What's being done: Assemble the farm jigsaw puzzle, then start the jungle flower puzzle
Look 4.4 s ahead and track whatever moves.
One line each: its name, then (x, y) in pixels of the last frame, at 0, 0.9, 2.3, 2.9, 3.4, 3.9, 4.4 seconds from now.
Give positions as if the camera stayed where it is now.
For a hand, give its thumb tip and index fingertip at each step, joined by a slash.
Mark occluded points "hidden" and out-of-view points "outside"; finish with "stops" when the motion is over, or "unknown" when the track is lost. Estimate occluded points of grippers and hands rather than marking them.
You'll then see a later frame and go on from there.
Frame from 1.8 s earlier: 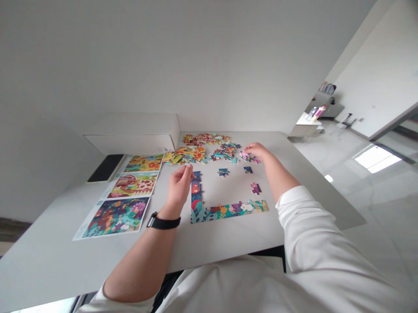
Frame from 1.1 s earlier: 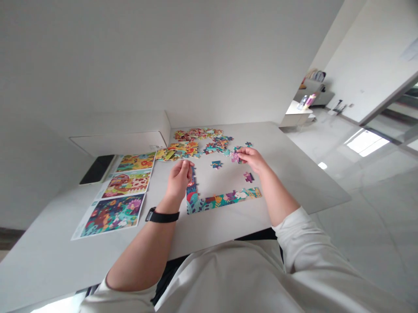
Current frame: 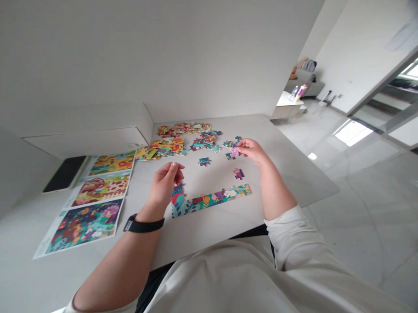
pink flower puzzle piece: (235, 151) (235, 163) (237, 164) (239, 164) (239, 165) (238, 164) (234, 164)
left hand: (178, 162)/(183, 171) (198, 174)/(200, 179) (236, 174)/(233, 164) (236, 174)/(232, 166) (235, 174)/(235, 169) (235, 175)/(236, 169) (217, 164)/(218, 165)
right hand: (234, 149)/(238, 147) (233, 161)/(234, 161) (234, 158)/(228, 156) stops

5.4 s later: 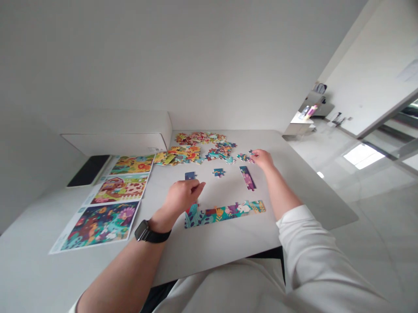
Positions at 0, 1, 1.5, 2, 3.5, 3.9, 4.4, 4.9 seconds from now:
teal puzzle piece with yellow streaks: (251, 158) (240, 149) (223, 156) (215, 157) (214, 173) (216, 173) stops
left hand: (203, 184)/(194, 196) (191, 164)/(188, 174) (219, 154)/(216, 155) (213, 158)/(209, 159) (212, 172)/(210, 168) (214, 177)/(217, 175) stops
right hand: (251, 157)/(250, 154) (237, 150)/(241, 148) (222, 160)/(225, 154) (221, 157)/(222, 156) (226, 175)/(221, 172) (227, 175)/(222, 172) (228, 173)/(222, 172) (236, 172)/(229, 174)

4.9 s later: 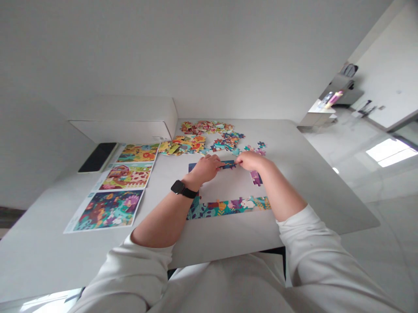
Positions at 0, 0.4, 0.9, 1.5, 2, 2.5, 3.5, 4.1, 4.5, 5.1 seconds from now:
left hand: (217, 168)/(225, 166) (216, 168)/(226, 166) (216, 168)/(225, 166) (207, 151)/(206, 153) (193, 141)/(201, 137) (193, 142)/(200, 134) (203, 160)/(205, 152) (204, 163)/(206, 159) stops
right hand: (242, 165)/(235, 166) (237, 169)/(237, 170) (234, 170)/(237, 170) (253, 153)/(248, 147) (266, 148)/(261, 144) (262, 151)/(260, 146) (232, 153)/(227, 144) (232, 151)/(228, 144) (235, 148)/(233, 148) (229, 152)/(225, 152)

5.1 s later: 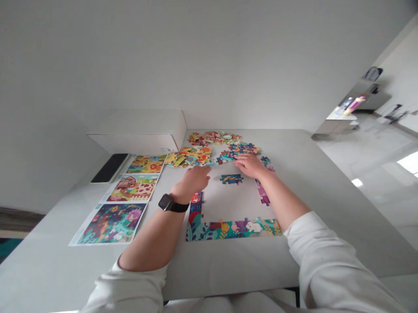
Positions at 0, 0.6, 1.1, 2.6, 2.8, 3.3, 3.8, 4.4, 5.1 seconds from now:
blue puzzle piece with orange figure: hidden hidden hidden (239, 149) (238, 146) (230, 166) (226, 181) (219, 194) (218, 191)
left hand: (207, 176)/(211, 170) (230, 167)/(233, 162) (221, 163)/(220, 155) (238, 155)/(237, 149) (239, 151)/(238, 146) (230, 176)/(228, 163) (210, 186)/(209, 183) (217, 194)/(214, 190) (213, 189)/(212, 189)
right hand: (236, 164)/(232, 164) (246, 155)/(241, 156) (237, 162)/(236, 165) (256, 154)/(249, 151) (256, 147)/(251, 145) (232, 170)/(236, 171) (227, 187)/(231, 186) (226, 191)/(221, 187) (226, 196)/(219, 192)

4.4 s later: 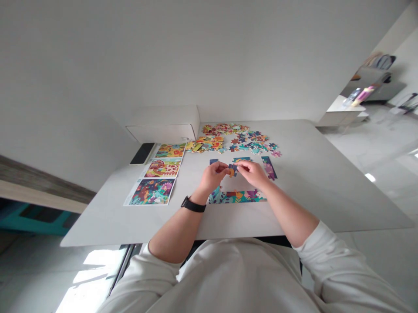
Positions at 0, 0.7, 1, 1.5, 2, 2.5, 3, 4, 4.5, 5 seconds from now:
blue puzzle piece with orange figure: (232, 170) (231, 167) (236, 165) (235, 165) (225, 163) (220, 163) (230, 159) (229, 162) stops
left hand: (231, 169)/(227, 168) (227, 165)/(226, 166) (202, 153)/(202, 147) (218, 166)/(218, 159) (222, 169)/(223, 161) (217, 168)/(218, 161) (228, 161)/(230, 159) (226, 164)/(230, 161) stops
right hand: (238, 168)/(233, 165) (238, 171)/(232, 167) (241, 168)/(236, 164) (241, 169)/(236, 158) (240, 168)/(238, 153) (246, 163)/(242, 156) (250, 168)/(242, 163) (248, 171)/(242, 165) stops

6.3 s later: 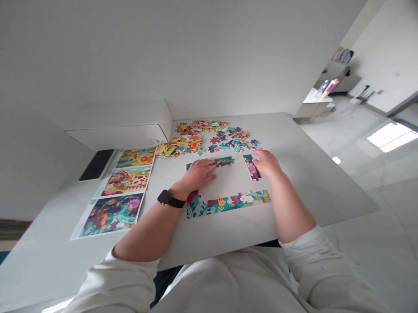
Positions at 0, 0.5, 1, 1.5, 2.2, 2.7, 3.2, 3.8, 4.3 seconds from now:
teal puzzle piece with yellow streaks: (219, 163) (219, 163) (219, 163) (219, 163) (244, 158) (244, 157) (241, 158) (235, 159) (230, 161)
blue and teal leaf puzzle piece: (229, 161) (229, 161) (229, 161) (229, 161) (248, 158) (247, 157) (245, 157) (243, 157) (238, 159)
left hand: (215, 176)/(218, 167) (219, 176)/(223, 166) (219, 176)/(222, 165) (223, 175)/(226, 165) (235, 165)/(237, 157) (233, 163)/(238, 156) (234, 162)/(240, 157) (235, 163)/(242, 162) (220, 169)/(223, 162)
right hand: (254, 159)/(251, 154) (248, 166)/(247, 158) (248, 166)/(247, 158) (247, 166)/(247, 157) (247, 165)/(247, 158) (246, 165)/(246, 159) stops

